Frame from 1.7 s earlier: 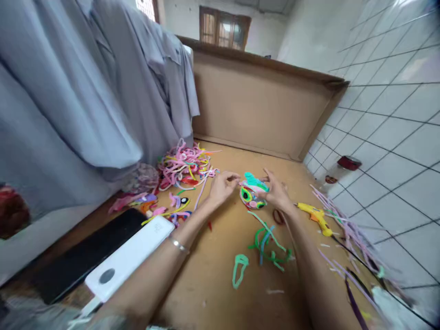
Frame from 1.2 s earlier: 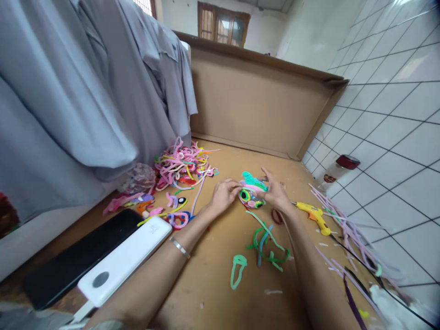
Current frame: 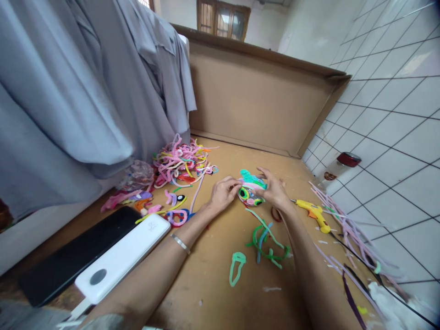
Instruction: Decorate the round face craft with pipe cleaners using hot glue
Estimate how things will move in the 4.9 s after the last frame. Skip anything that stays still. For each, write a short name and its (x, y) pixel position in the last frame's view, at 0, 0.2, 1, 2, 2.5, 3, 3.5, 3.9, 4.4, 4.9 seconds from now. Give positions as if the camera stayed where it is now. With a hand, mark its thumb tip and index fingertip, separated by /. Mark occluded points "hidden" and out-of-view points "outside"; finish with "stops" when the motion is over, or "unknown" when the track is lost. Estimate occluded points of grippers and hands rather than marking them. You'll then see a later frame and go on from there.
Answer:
left hand: (240, 186)/(244, 188) (240, 187)/(244, 188) (243, 188)/(238, 182) (245, 183)/(242, 181) (246, 182)/(242, 181) (246, 182)/(242, 181) (246, 184)/(243, 182) (247, 180)/(241, 183) (245, 182)/(240, 183) (245, 188)/(249, 181)
right hand: (253, 191)/(255, 170) (253, 190)/(254, 176) (252, 188)/(254, 181) (255, 185)/(254, 184) (256, 184)/(251, 182) (255, 185)/(248, 185) (257, 185)/(251, 186) (257, 185)/(251, 186) stops

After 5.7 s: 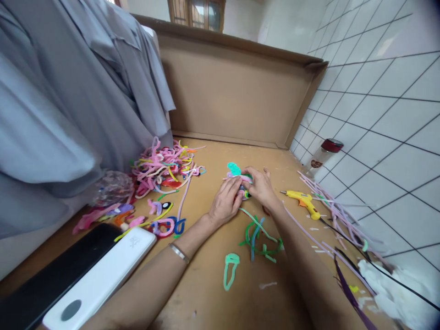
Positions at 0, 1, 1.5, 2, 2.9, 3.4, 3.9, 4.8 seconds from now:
left hand: (242, 194)/(246, 179) (236, 189)/(236, 175) (235, 188)/(235, 175) (235, 189)/(235, 175) (235, 189)/(233, 174) (235, 190)/(234, 174) (235, 189)/(233, 173) (234, 186)/(234, 175)
right hand: (243, 181)/(239, 175) (255, 172)/(251, 178) (254, 180)/(250, 184) (253, 184)/(249, 185) (247, 181)/(246, 183) (247, 180)/(246, 182) (247, 180)/(247, 183) (245, 183)/(250, 176)

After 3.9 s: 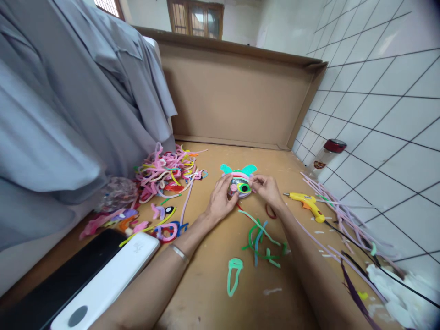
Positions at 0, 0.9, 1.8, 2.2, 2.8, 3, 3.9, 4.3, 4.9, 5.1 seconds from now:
left hand: (237, 192)/(235, 176) (236, 189)/(235, 178) (232, 185)/(229, 184) (237, 187)/(238, 187) stops

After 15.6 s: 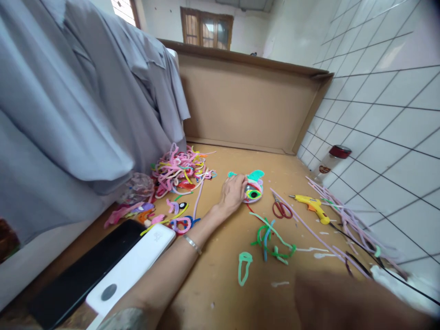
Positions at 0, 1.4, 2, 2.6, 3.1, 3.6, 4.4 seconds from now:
round pipe cleaner face craft with teal ears: (252, 190) (253, 190) (252, 189) (253, 189) (253, 188) (252, 187) (242, 182)
yellow hot glue gun: (313, 205) (313, 205) (313, 205) (313, 205) (310, 203) (304, 200) (292, 192)
short light green pipe cleaner: (247, 184) (242, 179) (241, 179) (244, 180) (244, 180) (245, 180) (255, 198)
left hand: (246, 181)/(247, 185) (245, 181)/(246, 186) (245, 180)/(246, 184) (246, 180)/(244, 184) (245, 179)/(244, 183) (246, 177)/(245, 182) (262, 193)/(260, 186)

